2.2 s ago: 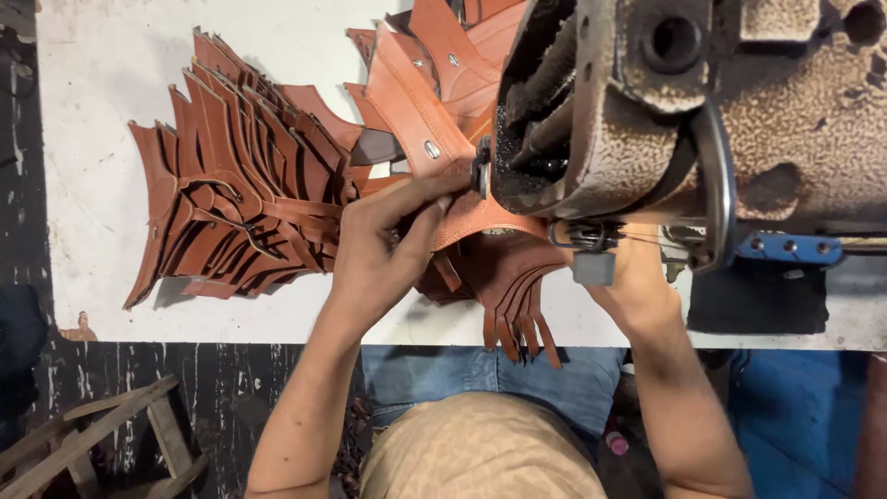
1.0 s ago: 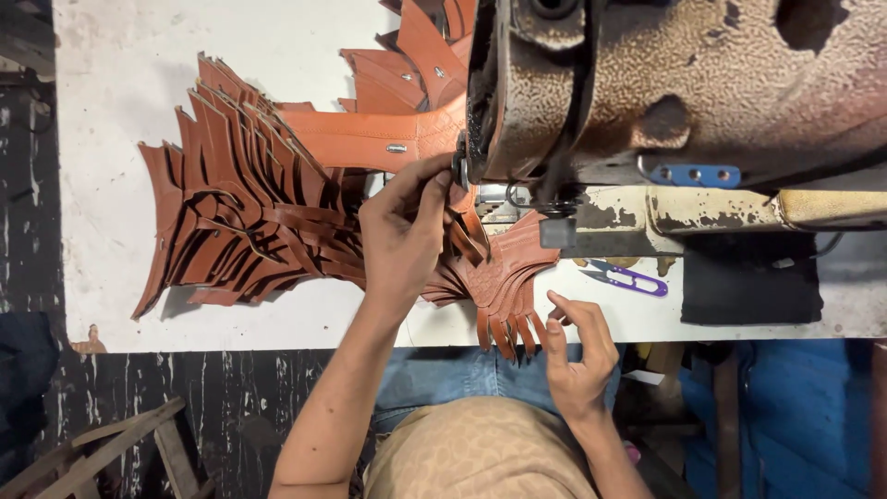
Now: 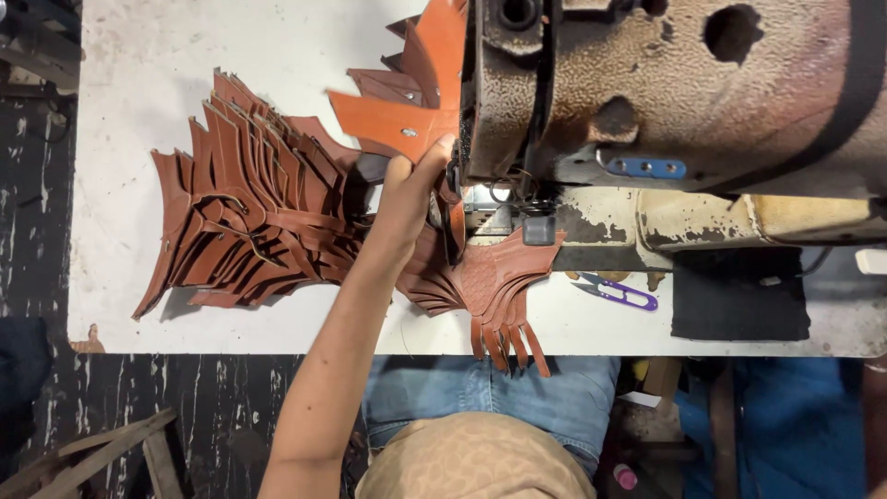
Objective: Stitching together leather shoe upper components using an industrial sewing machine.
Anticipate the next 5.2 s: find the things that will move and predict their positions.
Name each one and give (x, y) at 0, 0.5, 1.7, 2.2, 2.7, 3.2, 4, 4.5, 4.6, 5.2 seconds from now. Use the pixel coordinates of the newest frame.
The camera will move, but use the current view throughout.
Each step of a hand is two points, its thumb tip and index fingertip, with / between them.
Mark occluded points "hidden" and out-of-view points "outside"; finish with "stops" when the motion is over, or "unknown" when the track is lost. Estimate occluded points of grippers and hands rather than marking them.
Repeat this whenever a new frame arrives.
brown leather sandal upper: (435, 128) (423, 107) (386, 111) stops
brown leather sandal upper: (488, 273) (488, 273) (443, 281) (425, 172) (431, 159) (426, 155) (421, 232) (444, 227) (443, 221) (437, 181)
left hand: (444, 140)/(450, 156) (393, 114)/(411, 125) (431, 290)/(408, 262) (419, 157)/(434, 138) (430, 146)/(440, 136) (412, 146)/(421, 140) (419, 257)/(419, 217) (412, 184)/(413, 159) (410, 177)/(411, 157) (404, 163)/(408, 143)

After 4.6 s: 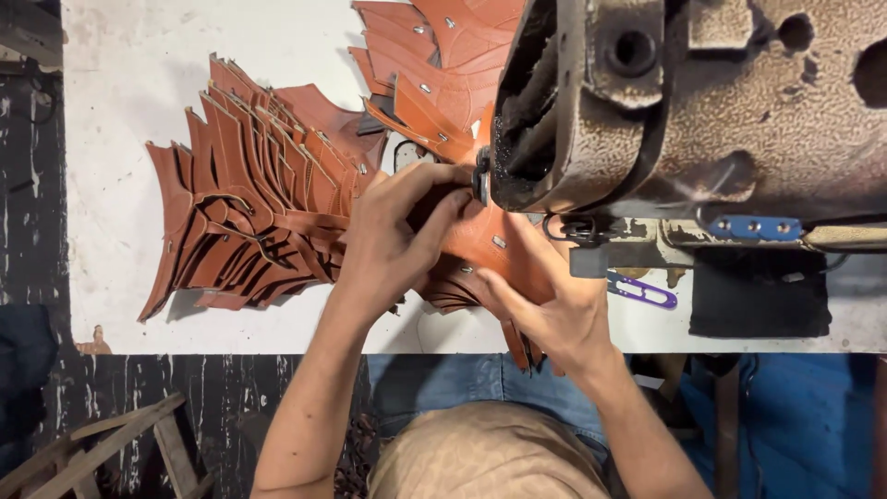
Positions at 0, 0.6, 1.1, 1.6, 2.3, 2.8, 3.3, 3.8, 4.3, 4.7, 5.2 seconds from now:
brown leather sandal upper: (478, 229) (474, 176) (457, 182) (467, 145) (487, 182) (470, 139) (471, 130) (467, 130) (458, 110) (387, 131) (387, 131)
brown leather sandal upper: (509, 269) (509, 269) (509, 269) (509, 269) (509, 269) (509, 269) (509, 269) (509, 269) (509, 269) (491, 269) (446, 213)
left hand: (459, 199)/(461, 176) (453, 183)/(458, 161) (466, 234)/(461, 198) (462, 190)/(471, 153) (456, 200)/(470, 166) (454, 207)/(464, 187) (460, 195)/(468, 171) (464, 190)/(478, 170) (409, 142)/(408, 135) (506, 298)/(489, 250) (447, 209)/(401, 135)
right hand: (484, 277)/(517, 209) (530, 223)/(530, 205) (504, 257)/(518, 217) (500, 240)/(501, 213) (571, 226)/(570, 212) (578, 243)/(578, 228) (625, 260)/(625, 243) (841, 317)/(838, 300) (779, 305)/(803, 286) (541, 240)/(563, 218) (528, 252)/(531, 237)

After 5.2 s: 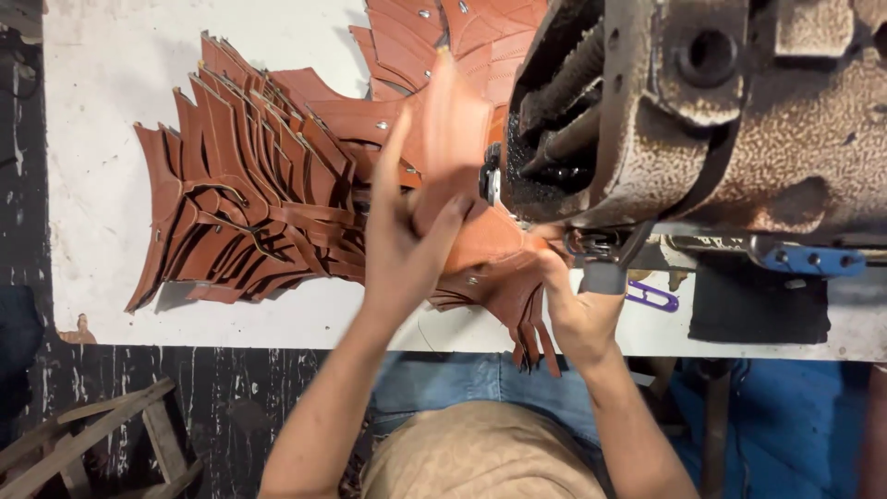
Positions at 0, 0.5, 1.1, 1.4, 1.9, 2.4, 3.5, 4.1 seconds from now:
brown leather sandal upper: (471, 215) (474, 161) (475, 144) (473, 146) (440, 164) (440, 199) (499, 229) (490, 179)
left hand: (462, 205)/(417, 123) (494, 150)/(496, 138) (493, 137)/(503, 128) (491, 124)/(496, 119) (444, 183)/(468, 175) (453, 215)/(465, 193) (468, 194)/(472, 169) (464, 171)/(470, 154)
right hand: (544, 253)/(547, 237) (501, 252)/(496, 252) (501, 252)/(500, 216) (506, 240)/(500, 206) (563, 236)/(537, 198) (566, 245)/(538, 205) (488, 284)/(530, 218) (538, 237)/(544, 215)

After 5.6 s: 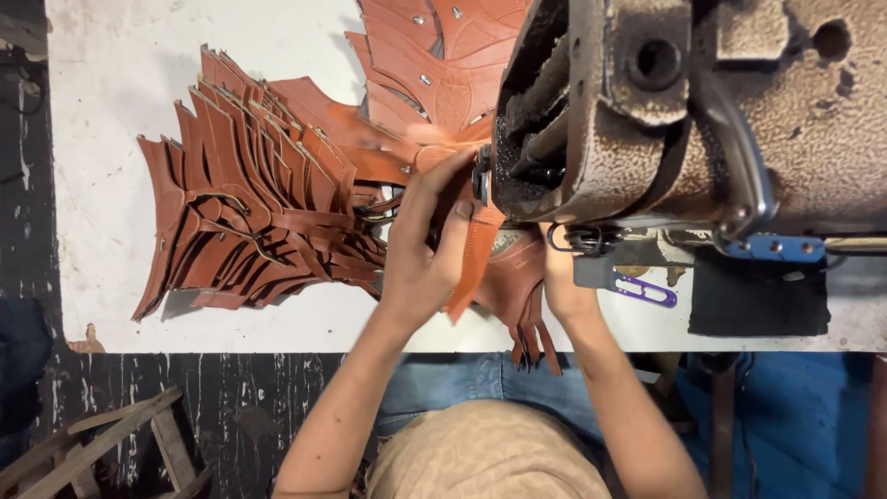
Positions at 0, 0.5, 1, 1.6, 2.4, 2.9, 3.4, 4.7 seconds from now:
brown leather sandal upper: (468, 187) (467, 183) (466, 189) (469, 185) (461, 203) (453, 170) (460, 151) hidden
left hand: (467, 205)/(464, 153) (465, 198)/(467, 155) (466, 223)/(461, 190) (464, 201)/(464, 167) (442, 196)/(460, 173) (454, 199)/(466, 179) (463, 181)/(476, 165) (428, 53)/(402, 48)
right hand: (546, 219)/(535, 207) (615, 195)/(594, 188) (508, 256)/(504, 222) (501, 253)/(499, 215) (558, 237)/(553, 229) (581, 241)/(577, 223) (597, 264)/(603, 250) unknown

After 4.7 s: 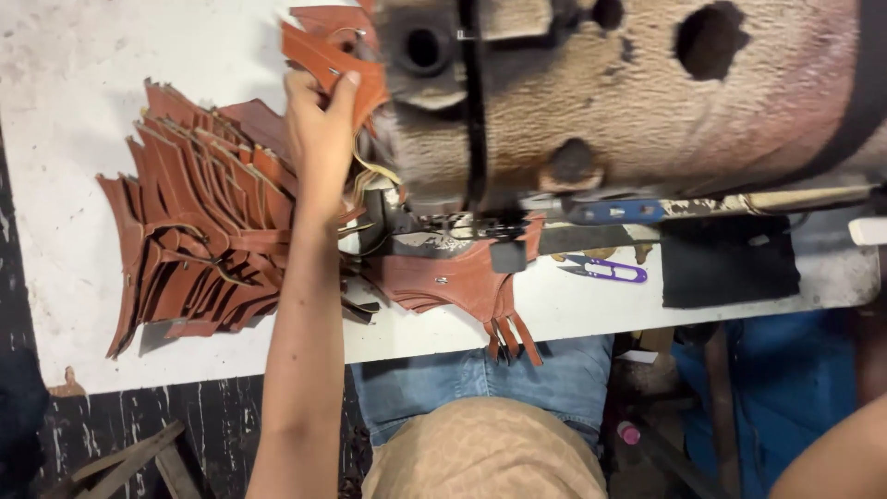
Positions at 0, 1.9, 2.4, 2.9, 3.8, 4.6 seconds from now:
brown leather sandal upper: (474, 280) (474, 280) (474, 280) (476, 274) (472, 275) (396, 207)
bunch of stitched leather uppers: (340, 67) (189, 170) (235, 284) (245, 273) stops
left hand: (346, 76)/(326, 74) (165, 212)/(169, 201) (320, 313)/(319, 270) (455, 306)/(443, 261) (462, 311)/(447, 270) (369, 222)/(351, 160)

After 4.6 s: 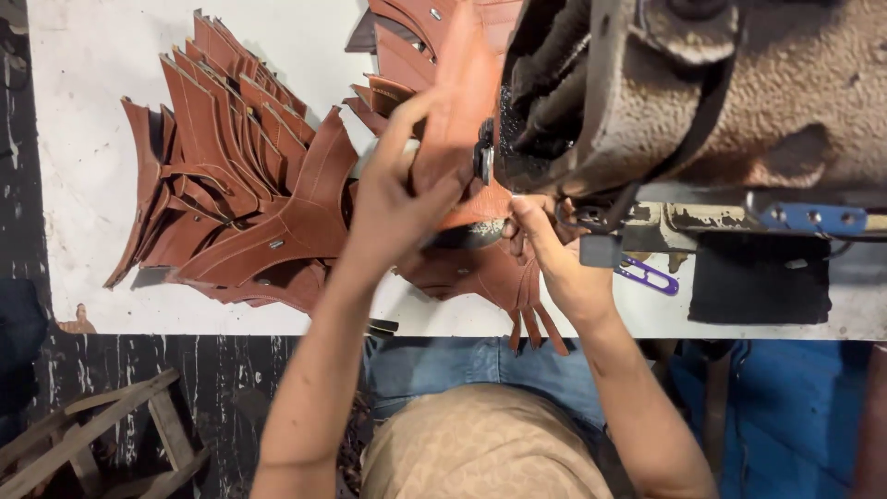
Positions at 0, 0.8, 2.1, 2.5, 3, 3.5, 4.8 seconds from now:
brown leather sandal upper: (464, 173) (474, 105) (433, 162) (449, 187) (493, 174) (500, 156) (475, 144)
left hand: (460, 183)/(452, 113) (484, 128)/(497, 110) (443, 187)/(464, 161) (485, 238)/(476, 181) (471, 189)/(464, 136) (470, 171)/(466, 137) (472, 201)/(463, 157)
right hand: (523, 211)/(515, 221) (498, 222)/(512, 187) (557, 215)/(523, 165) (516, 255)/(521, 214) (498, 253)/(518, 199) (489, 246)/(527, 184) (508, 226)/(509, 194)

